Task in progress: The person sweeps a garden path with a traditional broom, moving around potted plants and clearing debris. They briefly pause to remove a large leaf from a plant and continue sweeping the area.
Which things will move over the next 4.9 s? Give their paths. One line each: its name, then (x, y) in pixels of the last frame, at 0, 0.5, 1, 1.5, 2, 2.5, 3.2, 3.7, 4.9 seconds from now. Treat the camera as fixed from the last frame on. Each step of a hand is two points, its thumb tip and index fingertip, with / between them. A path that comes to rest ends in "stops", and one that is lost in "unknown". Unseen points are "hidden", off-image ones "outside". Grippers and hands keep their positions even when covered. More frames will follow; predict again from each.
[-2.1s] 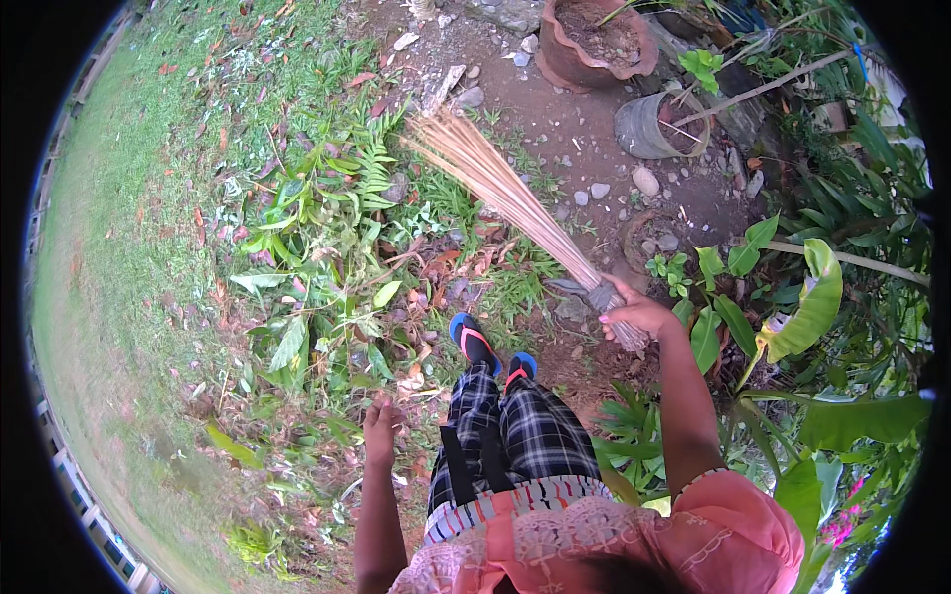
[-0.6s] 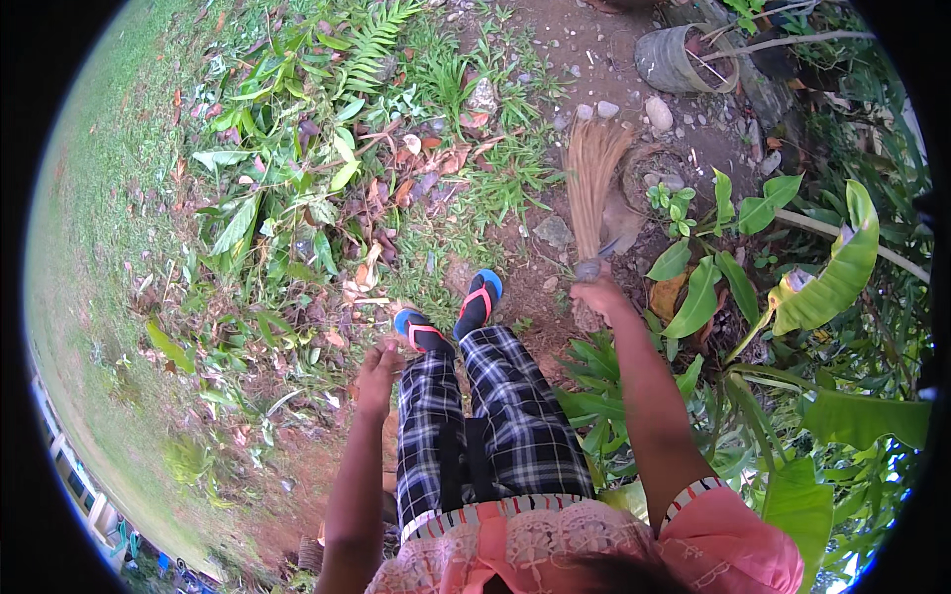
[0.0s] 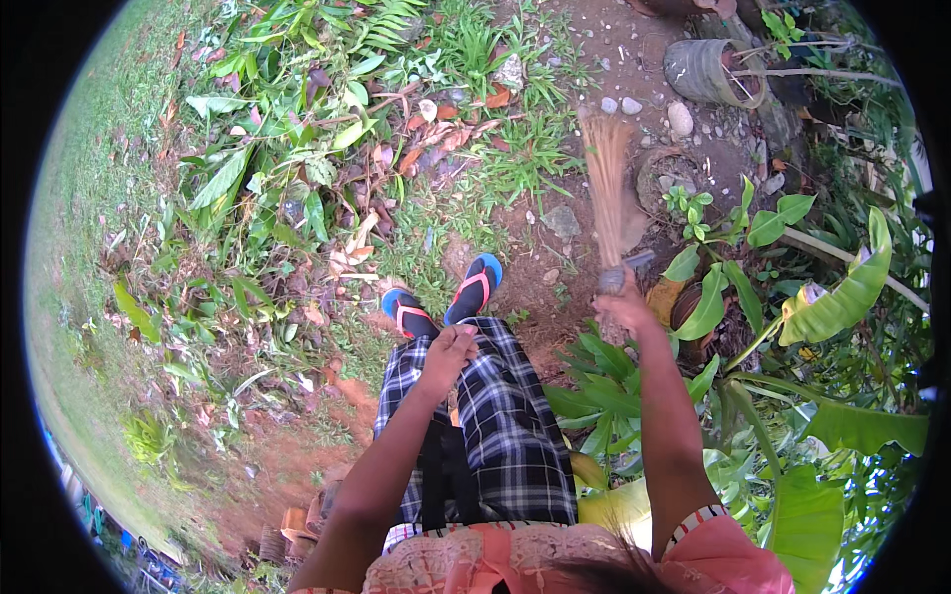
straw stick broom: (609, 215) (622, 215) (606, 271) (580, 273) (463, 267) (488, 212) (535, 220) (562, 231) (607, 279)
left hand: (468, 329)/(474, 334) (410, 331)/(416, 336) (408, 333)/(415, 336) (402, 340)/(411, 341) (390, 339)/(401, 342) (387, 348)/(396, 350) (386, 342)/(396, 344) (395, 348)/(405, 348) (372, 350)/(382, 350)
right hand: (596, 311)/(625, 270) (604, 340)/(622, 305) (613, 401)/(627, 362) (617, 422)/(622, 384) (564, 406)/(566, 348) (567, 363)/(574, 304) (522, 334)/(548, 289) (612, 380)/(616, 335) (602, 381)/(600, 367)

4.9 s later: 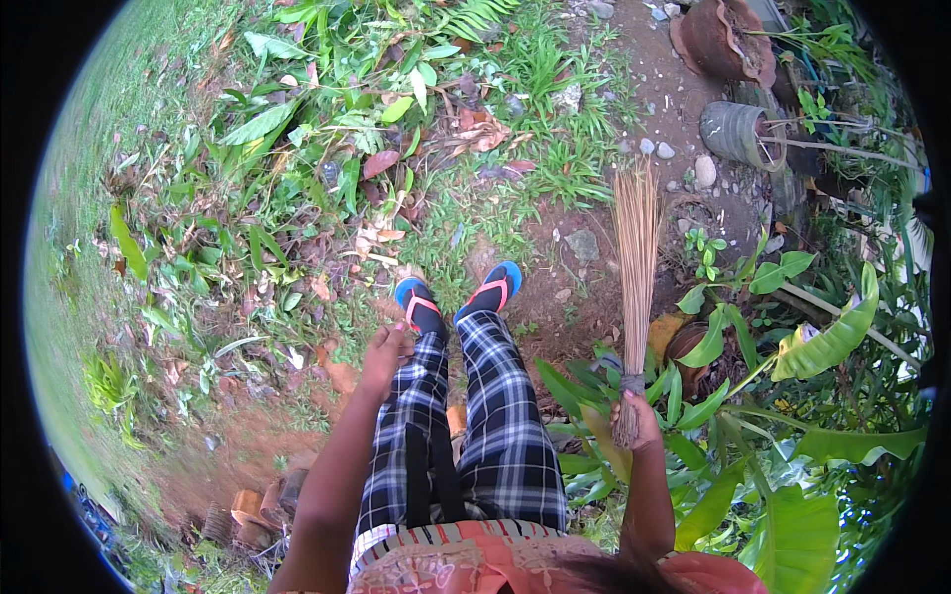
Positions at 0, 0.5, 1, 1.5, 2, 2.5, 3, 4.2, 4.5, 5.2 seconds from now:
straw stick broom: (636, 297) (627, 265) (628, 262) (477, 287) (460, 270) (445, 266) (410, 268) (134, 388) (96, 304) (170, 425)
left hand: (401, 327)/(408, 330) (408, 324)/(412, 330) (413, 325)/(419, 328) (419, 322)/(425, 325) (408, 331)/(415, 335) (394, 335)/(402, 339) (356, 357)/(368, 358) (154, 364)/(173, 344) (117, 246)/(147, 213) (154, 412)/(162, 371)
right hand: (621, 390)/(617, 379) (632, 404)/(645, 365) (627, 388)/(645, 349) (583, 411)/(575, 364) (504, 379)/(504, 331) (524, 368)/(519, 320) (503, 362)/(502, 308) (414, 391)/(341, 314) (453, 200)/(411, 114) (342, 100)/(273, 60)

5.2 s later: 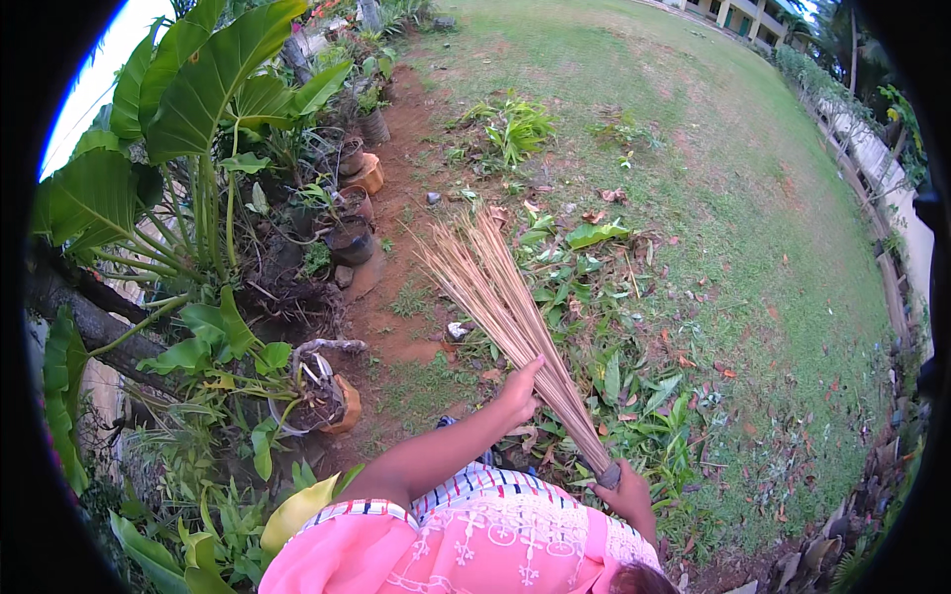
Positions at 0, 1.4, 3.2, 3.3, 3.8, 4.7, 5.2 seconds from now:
straw stick broom: (528, 349) (290, 518) (327, 390) (330, 381) (304, 295) (248, 320) (248, 320)
left hand: (541, 358)/(547, 361) (408, 449)/(429, 447) (326, 447)/(333, 444) (321, 442)/(327, 441) (254, 444)/(258, 445) (255, 431)/(257, 431) (254, 396)/(251, 402)
right hand: (589, 488)/(614, 466) (514, 505)/(516, 476) (477, 405)/(483, 393) (472, 393)/(478, 380) (411, 369)/(411, 357) (341, 383)/(340, 381) (352, 416)/(356, 418)

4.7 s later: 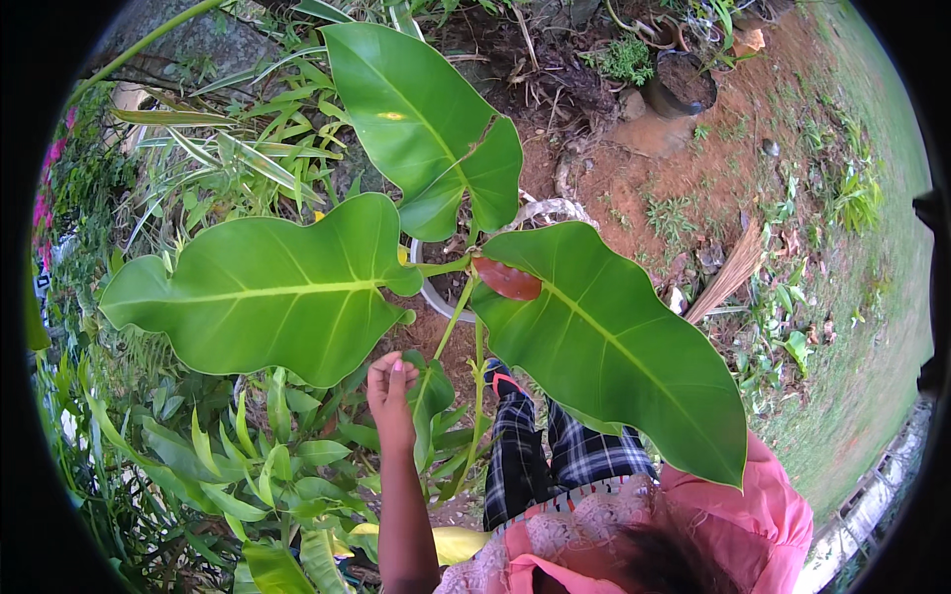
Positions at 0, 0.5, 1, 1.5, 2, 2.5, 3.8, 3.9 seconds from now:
white-handled garden shears: hidden (544, 358) (459, 349) (436, 323) (442, 322) (527, 390) (626, 449) (629, 456)
wilted yellow leaf: hidden hidden (362, 285) (368, 292) (372, 292) (444, 222) (334, 287) (387, 291)
left hand: (397, 365)/(397, 356) (413, 254)/(398, 246) (397, 286)/(398, 285) (411, 298)/(411, 295) (408, 300)/(412, 299) (457, 317)/(446, 289) (429, 433)/(417, 395) (466, 437)/(455, 404)
right hand: (544, 278)/(542, 268) (545, 384)/(541, 376) (466, 373)/(461, 364) (445, 351)/(437, 329) (446, 353)/(443, 327) (524, 418)/(522, 400) (608, 468)/(607, 459) (611, 474)/(611, 459)

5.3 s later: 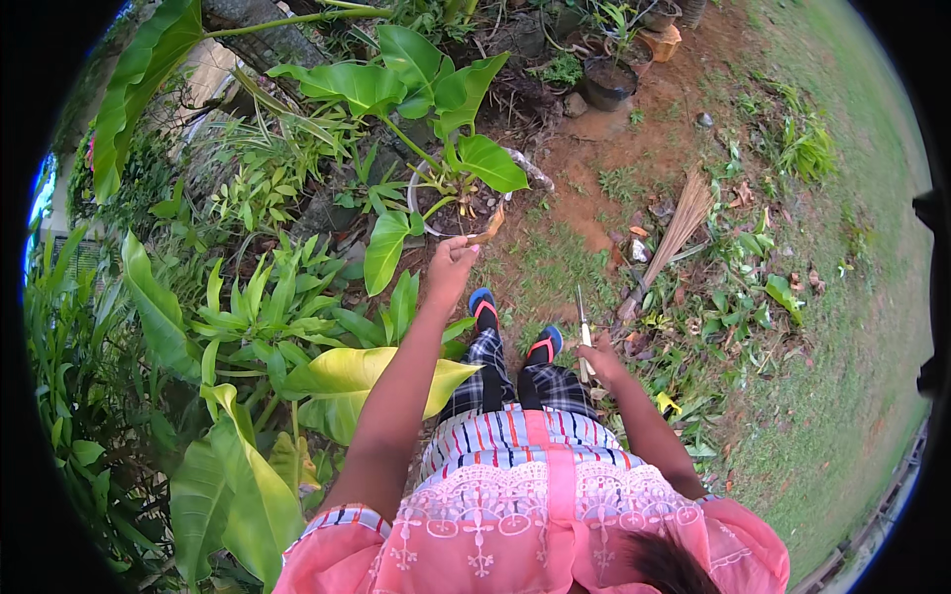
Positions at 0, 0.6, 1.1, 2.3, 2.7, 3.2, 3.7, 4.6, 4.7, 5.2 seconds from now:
white-handled garden shears: (585, 331) (478, 250) (469, 230) (581, 319) (564, 257) (558, 258) stops
small dry brown leaf: (490, 227) (639, 230) stops
thin green plant stalk: hidden (395, 218) (381, 226) (671, 328) hidden hidden hidden hidden hidden hidden
left hand: (477, 249)/(465, 240) (421, 189)/(417, 183) (399, 191)/(401, 184) (478, 271)/(477, 272) (402, 220)/(397, 222) (409, 196)/(397, 188) stops
right hand: (577, 351)/(587, 338) (475, 259)/(475, 260) (460, 235)/(464, 234) (575, 328)/(594, 316) (555, 265)/(570, 246) (482, 208)/(483, 204) (487, 163)/(492, 156) (460, 155)/(459, 150) (472, 145)/(471, 142) (482, 193)/(481, 179)

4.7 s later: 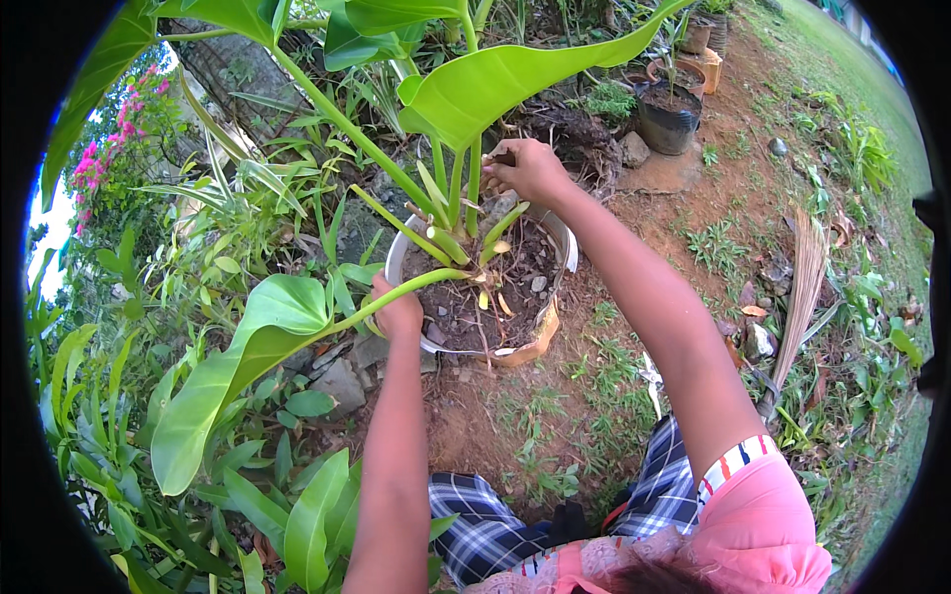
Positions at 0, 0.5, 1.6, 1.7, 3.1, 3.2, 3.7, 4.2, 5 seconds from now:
left hand: (402, 287)/(383, 275) (396, 285)/(381, 272) (398, 284)/(382, 272) (400, 285)/(382, 274) (400, 284)/(384, 273) (400, 283)/(384, 274) (399, 284)/(385, 273) (396, 280)/(380, 270) (383, 273)/(382, 273)
right hand: (493, 169)/(491, 168) (520, 273)/(517, 248) (496, 188)/(491, 179) (492, 183)/(484, 176) (481, 214)/(467, 211) (484, 212)/(470, 209) (487, 205)/(477, 191) (537, 262)/(538, 252) (483, 334)/(463, 320)

